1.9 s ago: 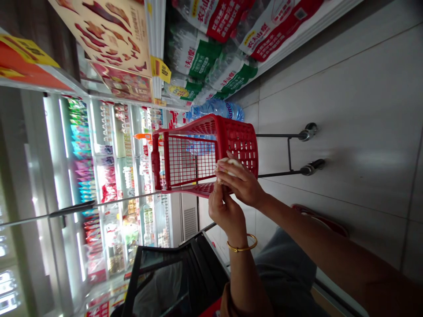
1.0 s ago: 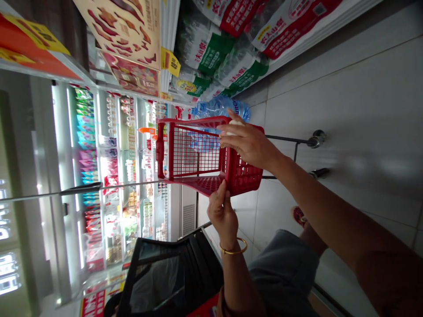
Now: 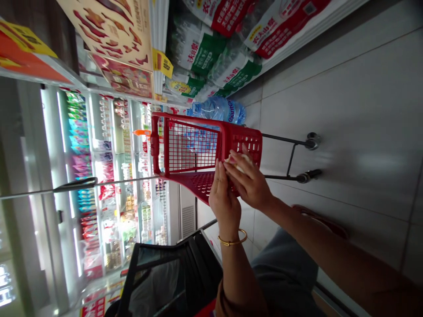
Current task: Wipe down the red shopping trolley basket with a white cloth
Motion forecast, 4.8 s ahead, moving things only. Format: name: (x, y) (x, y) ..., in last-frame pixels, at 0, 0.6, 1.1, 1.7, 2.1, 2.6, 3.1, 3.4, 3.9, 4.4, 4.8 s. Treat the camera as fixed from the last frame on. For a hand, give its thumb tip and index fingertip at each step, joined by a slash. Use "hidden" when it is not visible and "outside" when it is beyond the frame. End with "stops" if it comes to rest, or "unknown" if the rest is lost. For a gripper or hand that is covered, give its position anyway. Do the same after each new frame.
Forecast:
white cloth: (243, 158) (251, 167) (260, 166) (258, 158) (241, 159) (250, 163) (259, 158) (253, 156) (239, 147) (231, 128) (235, 131)
left hand: (225, 186)/(222, 160) (225, 184)/(223, 162) (225, 183)/(223, 163) (224, 184)/(223, 163) (225, 184)/(222, 163) (225, 183)/(222, 164) (226, 184)/(225, 165) (228, 183)/(225, 166) (226, 184)/(225, 165) (226, 192)/(227, 173) (230, 194)/(228, 179)
right hand: (232, 177)/(224, 162) (241, 183)/(231, 175) (254, 182)/(246, 171) (248, 178)/(243, 171) (226, 175)/(215, 165) (240, 178)/(234, 168) (256, 172)/(253, 162) (248, 173)/(247, 161) (228, 164)/(218, 157) (227, 138)/(214, 132) (233, 144)/(220, 137)

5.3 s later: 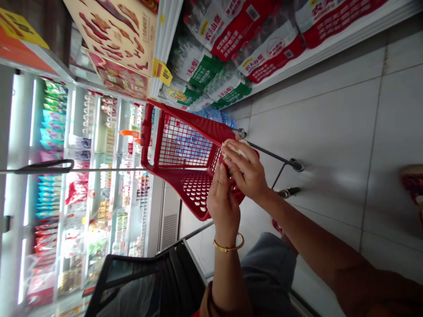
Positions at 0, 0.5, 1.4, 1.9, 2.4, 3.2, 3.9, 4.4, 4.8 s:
red shopping trolley: (204, 157) (208, 152) (212, 148) (213, 146) (214, 146) (214, 147) (204, 150) (188, 158) (184, 163)
white cloth: (234, 147) (248, 156) (259, 157) (250, 149) (260, 153) (250, 145) (260, 143) (233, 141) (224, 135)
left hand: (226, 183)/(223, 162) (229, 182)/(227, 160) (229, 179)/(225, 159) (233, 179)/(227, 158) (231, 179)/(227, 158) (234, 179)/(230, 159) (235, 180)/(232, 159) (235, 181)/(233, 158) (233, 187)/(234, 167)
right hand: (229, 162)/(220, 146) (235, 172)/(235, 160) (251, 171)/(253, 158) (237, 164)/(233, 153) (251, 166)/(251, 154) (238, 164)/(231, 148) (258, 156)/(254, 141) (234, 156)/(221, 144) (220, 142)/(216, 134)

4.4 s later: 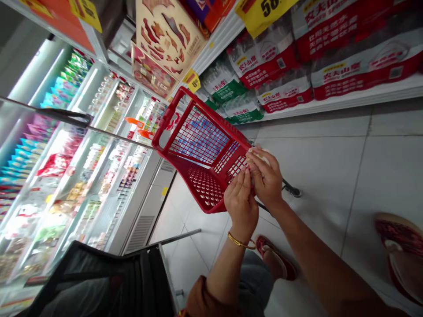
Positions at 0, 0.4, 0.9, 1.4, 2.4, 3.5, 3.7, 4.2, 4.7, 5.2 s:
red shopping trolley: (210, 157) (203, 161) (192, 176) (196, 175) (196, 176) (191, 177) (193, 176) (193, 167) (192, 161) (193, 161)
white cloth: (255, 152) (247, 146) (238, 167) (241, 173) (230, 178) (221, 187) (220, 175) (214, 184) (217, 184) (223, 165)
left hand: (246, 187)/(251, 167) (243, 192)/(249, 174) (237, 212)/(241, 201) (239, 213)/(241, 202) (237, 220)/(239, 208) (216, 225)/(222, 216) (216, 223)/(221, 216) (219, 226)/(214, 210) (213, 222)/(211, 210) (215, 218)/(214, 208)
right hand: (252, 165)/(245, 152) (243, 150)/(239, 144) (237, 174)/(229, 164) (237, 181)/(232, 170) (228, 189)/(224, 184) (222, 203)/(215, 198) (222, 188)/(216, 184) (216, 199)/(208, 192) (220, 196)/(210, 194) (225, 177)/(214, 176)

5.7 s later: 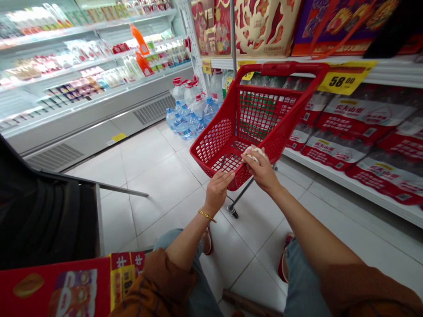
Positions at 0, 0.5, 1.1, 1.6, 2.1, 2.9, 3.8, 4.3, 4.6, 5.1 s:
red shopping trolley: (248, 130) (248, 131) (246, 132) (246, 133) (246, 132) (248, 133) (253, 135) (258, 134) (262, 132) (266, 131)
white cloth: (252, 152) (245, 160) (264, 144) (241, 163) (261, 146) (252, 174) (248, 184) (248, 174) (248, 166) (246, 174)
right hand: (248, 164)/(239, 157) (238, 171)/(231, 168) (256, 152)/(250, 146) (235, 174)/(228, 170) (254, 154)/(251, 147) (241, 179)/(248, 167) (239, 188)/(244, 177) (241, 182)/(246, 170) (236, 175)/(242, 164) (235, 180)/(243, 171)

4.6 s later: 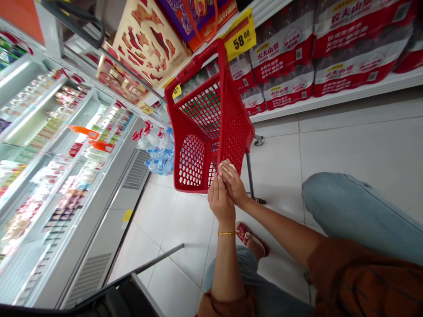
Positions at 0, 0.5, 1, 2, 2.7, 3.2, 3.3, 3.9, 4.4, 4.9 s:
red shopping trolley: (211, 130) (216, 126) (218, 124) (221, 122) (224, 119) (220, 119) (220, 119) (223, 117) (221, 117) (219, 117)
white cloth: (225, 165) (232, 170) (237, 173) (229, 170) (233, 171) (224, 149) (226, 151) (231, 137) (226, 135) (218, 149)
left hand: (224, 186)/(220, 174) (223, 186)/(218, 173) (220, 186)/(214, 175) (219, 186)/(215, 173) (216, 167)/(213, 149) (216, 170)/(216, 152) (215, 173)/(215, 152) (215, 172)/(217, 150) (211, 177)/(213, 153) (211, 173)/(209, 155)
right hand: (223, 179)/(219, 167) (229, 182)/(227, 171) (234, 183)/(232, 173) (224, 183)/(223, 172) (231, 182)/(234, 166) (220, 165)/(222, 150) (218, 164)/(220, 151) (223, 147)/(224, 133) (224, 146)/(223, 132) (213, 164)/(213, 150)

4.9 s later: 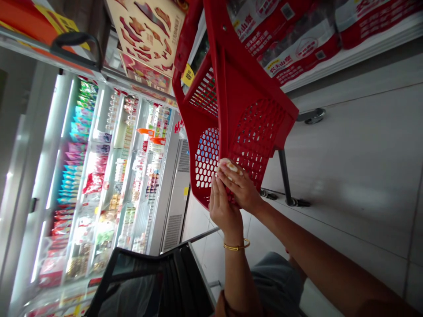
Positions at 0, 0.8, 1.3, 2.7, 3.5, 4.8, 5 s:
red shopping trolley: (229, 114) (231, 119) (233, 119) (233, 120) (234, 121) (230, 123) (230, 124)
white cloth: (229, 166) (250, 177) (239, 172) (243, 168) (262, 181) (235, 154) (219, 173)
left hand: (224, 195)/(218, 176) (233, 192)/(221, 178) (236, 195)/(223, 177) (236, 199)/(223, 180) (235, 197)/(223, 181) (229, 206)/(219, 188) (228, 208)/(220, 192)
right hand: (226, 185)/(220, 173) (246, 193)/(245, 180) (234, 190)/(228, 178) (236, 187)/(233, 175) (258, 195)/(255, 185) (229, 165)/(219, 157) (216, 193)/(205, 186)

